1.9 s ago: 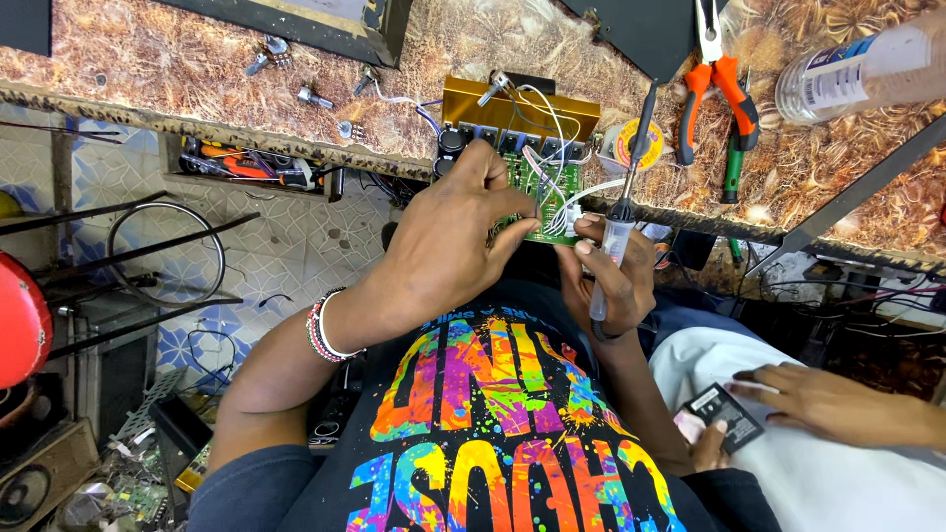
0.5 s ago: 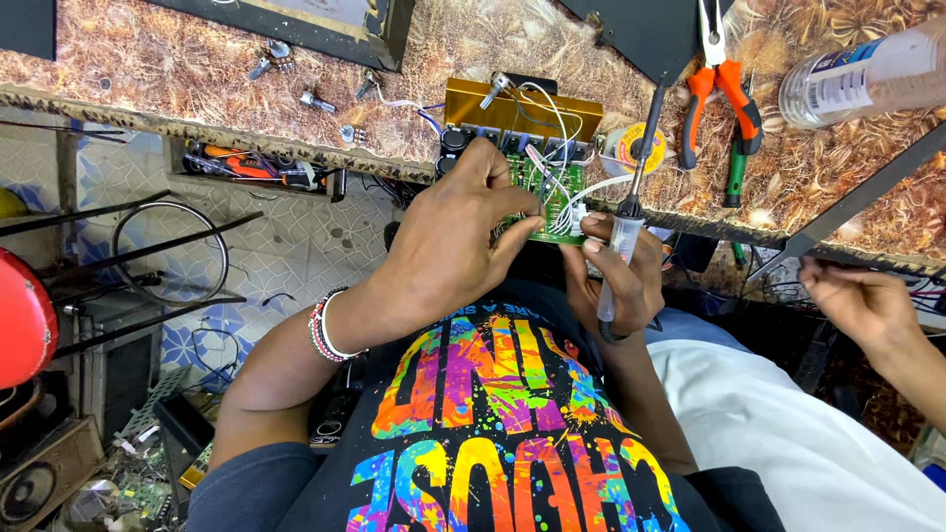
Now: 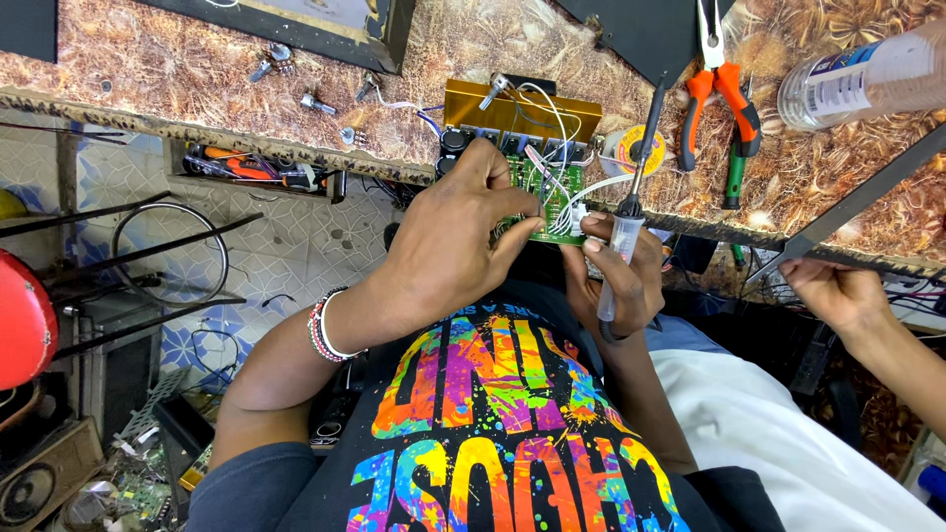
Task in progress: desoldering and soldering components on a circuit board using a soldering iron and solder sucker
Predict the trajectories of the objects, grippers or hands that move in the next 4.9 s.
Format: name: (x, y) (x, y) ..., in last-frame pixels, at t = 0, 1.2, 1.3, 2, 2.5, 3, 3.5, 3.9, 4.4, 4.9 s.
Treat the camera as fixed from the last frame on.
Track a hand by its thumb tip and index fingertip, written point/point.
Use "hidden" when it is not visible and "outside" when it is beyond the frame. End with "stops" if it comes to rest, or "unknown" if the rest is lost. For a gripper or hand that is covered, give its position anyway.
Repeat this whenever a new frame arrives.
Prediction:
green circuit board with gold heatsink and wires: (532, 160) (575, 102) (579, 89) (581, 74) stops
soldering iron with grey handle: (628, 222) (685, 64) (688, 41) (724, 51) (766, 265) (735, 252) (731, 255) (730, 256) (748, 265) (697, 233)
left hand: (539, 216)/(534, 217) (561, 101)/(551, 95) (561, 75)/(550, 77) (564, 50)/(553, 59) (562, 54)/(554, 58) (564, 49)/(554, 55) (563, 52)/(555, 57) (564, 52)/(556, 57) (559, 48)/(550, 56) (566, 42)/(556, 50)
right hand: (564, 240)/(584, 242) (596, 125)/(655, 85) (597, 106)/(649, 66) (666, 120)/(694, 75) (808, 268)/(781, 267) (769, 252)/(750, 252) (764, 257)/(750, 255) (766, 257)/(750, 256) (790, 268)/(765, 268) (733, 250)/(728, 236)

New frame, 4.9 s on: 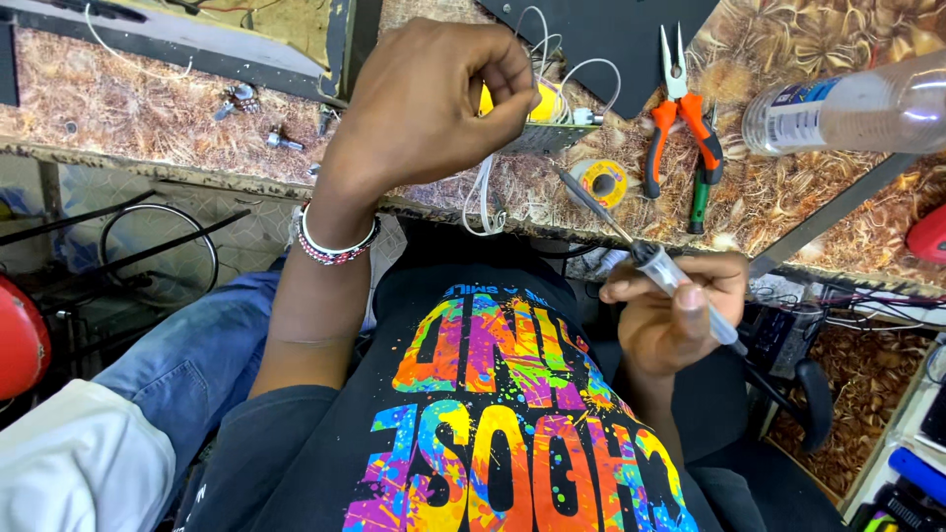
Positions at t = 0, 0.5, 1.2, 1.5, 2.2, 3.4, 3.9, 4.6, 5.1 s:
green circuit board with gold heatsink and wires: (542, 124) (543, 119) (542, 120) (542, 120) (543, 125) (559, 139) (550, 131) (545, 136) (490, 187)
soldering iron with grey handle: (656, 266) (645, 243) (638, 238) (637, 236) (644, 252) outside hidden hidden hidden
left hand: (525, 96)/(516, 103) (526, 93)/(519, 102) (532, 93)/(519, 104) (529, 94)/(519, 104) (529, 97)/(519, 104) (548, 109)/(529, 120) (536, 105)/(525, 110) (542, 101)/(546, 101) (434, 230)/(440, 206)
right hand: (686, 286)/(686, 267) (683, 262)/(673, 240) (678, 259)/(669, 240) (678, 257)/(667, 236) (692, 273)/(674, 253) outside unknown

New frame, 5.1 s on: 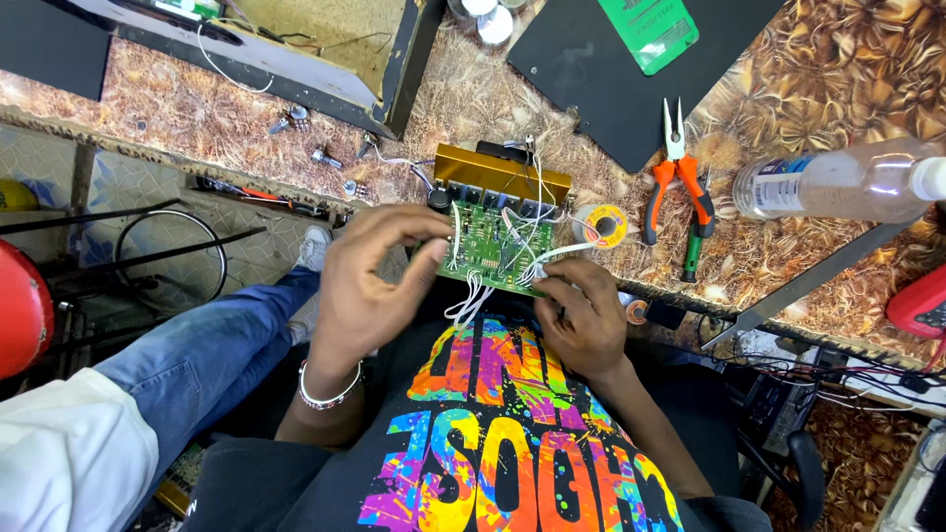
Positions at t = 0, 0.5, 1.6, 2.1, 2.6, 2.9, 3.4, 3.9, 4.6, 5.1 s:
green circuit board with gold heatsink and wires: (498, 222) (472, 213) (476, 200) stops
left hand: (445, 251)/(453, 231) (404, 250)/(404, 236) (426, 274)/(421, 262) (390, 161)/(382, 147) (373, 168)/(368, 170) (354, 278)/(347, 272) (417, 284)/(421, 265) (434, 260)/(439, 262) (455, 273)/(449, 268) (461, 275)/(459, 265)
right hand: (539, 285)/(533, 282) (514, 310)/(512, 293) (497, 195)/(501, 174) (456, 338)/(440, 328) (456, 317)/(448, 304) (503, 230)/(500, 212) (486, 194)/(507, 134) (506, 203)/(522, 162) (605, 224)/(604, 209) (577, 220)/(563, 204)

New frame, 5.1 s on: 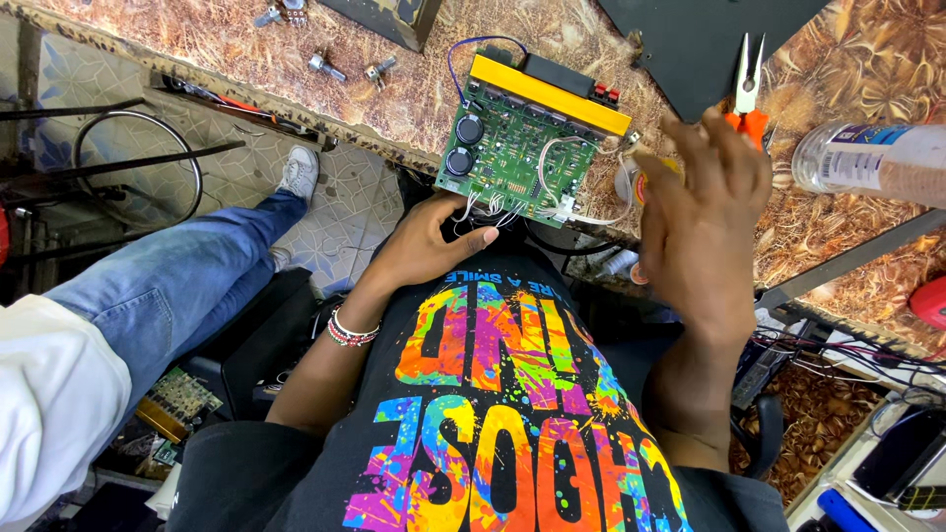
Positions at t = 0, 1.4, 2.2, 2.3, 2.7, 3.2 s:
green circuit board with gold heatsink and wires: (532, 140) (532, 140) (532, 140) (532, 140) (558, 164) (572, 200)
solder wire spool with yellow label: (636, 182) (636, 182) (647, 201) (656, 189) (694, 185) (721, 190)
left hand: (495, 229)/(489, 216) (491, 229)/(481, 236) (586, 195)/(593, 116) (592, 177)/(611, 109) (547, 127)/(609, 103) (582, 169)/(620, 166)
right hand: (646, 182)/(633, 160) (583, 306)/(588, 286) (636, 230)/(661, 177) (662, 205)/(674, 162) (672, 221)/(680, 197) (596, 219)/(596, 185)

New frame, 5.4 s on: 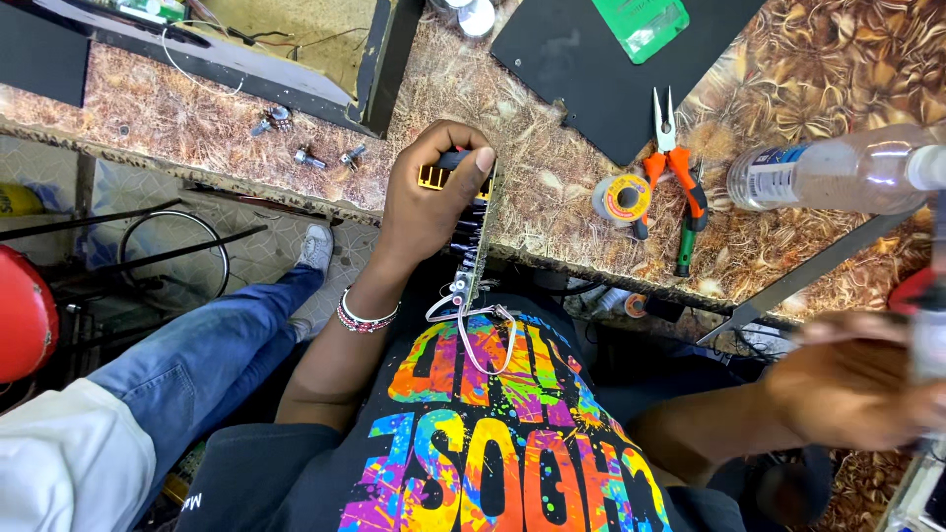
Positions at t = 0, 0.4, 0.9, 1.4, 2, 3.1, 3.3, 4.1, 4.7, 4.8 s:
soldering iron with grey handle: (931, 332) (597, 260) (591, 260) (590, 265) (595, 257) (587, 262) (587, 261) (582, 257) (577, 262) (574, 264)
left hand: (489, 156)/(491, 157) (468, 151)/(482, 156) (467, 154)/(481, 156) (468, 155)/(484, 158) (463, 151)/(482, 153) (462, 155)/(481, 156) (460, 155)/(480, 155) (454, 161)/(473, 158) stops
right hand: (872, 386)/(890, 316) (625, 289)/(608, 256) (613, 294)/(598, 263) (612, 305)/(593, 282) (619, 301)/(599, 269) (611, 302)/(589, 274) (610, 299)/(591, 273) (610, 297)/(586, 268) (603, 297)/(580, 273) (596, 301)/(573, 276)

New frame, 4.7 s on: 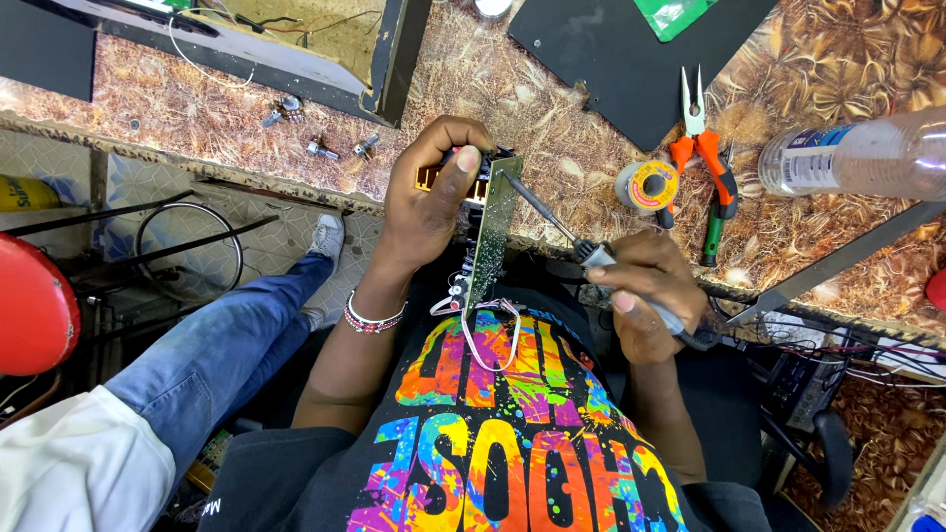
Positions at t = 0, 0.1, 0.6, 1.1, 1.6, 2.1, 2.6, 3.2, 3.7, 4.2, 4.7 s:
right hand: (624, 296)/(600, 271) (618, 302)/(593, 275) (622, 302)/(598, 277) (624, 303)/(600, 276) (622, 300)/(599, 275) (625, 304)/(604, 274) (617, 310)/(597, 281) (619, 309)/(597, 281) (618, 314)/(590, 286) (603, 320)/(578, 297) (603, 315)/(579, 294)

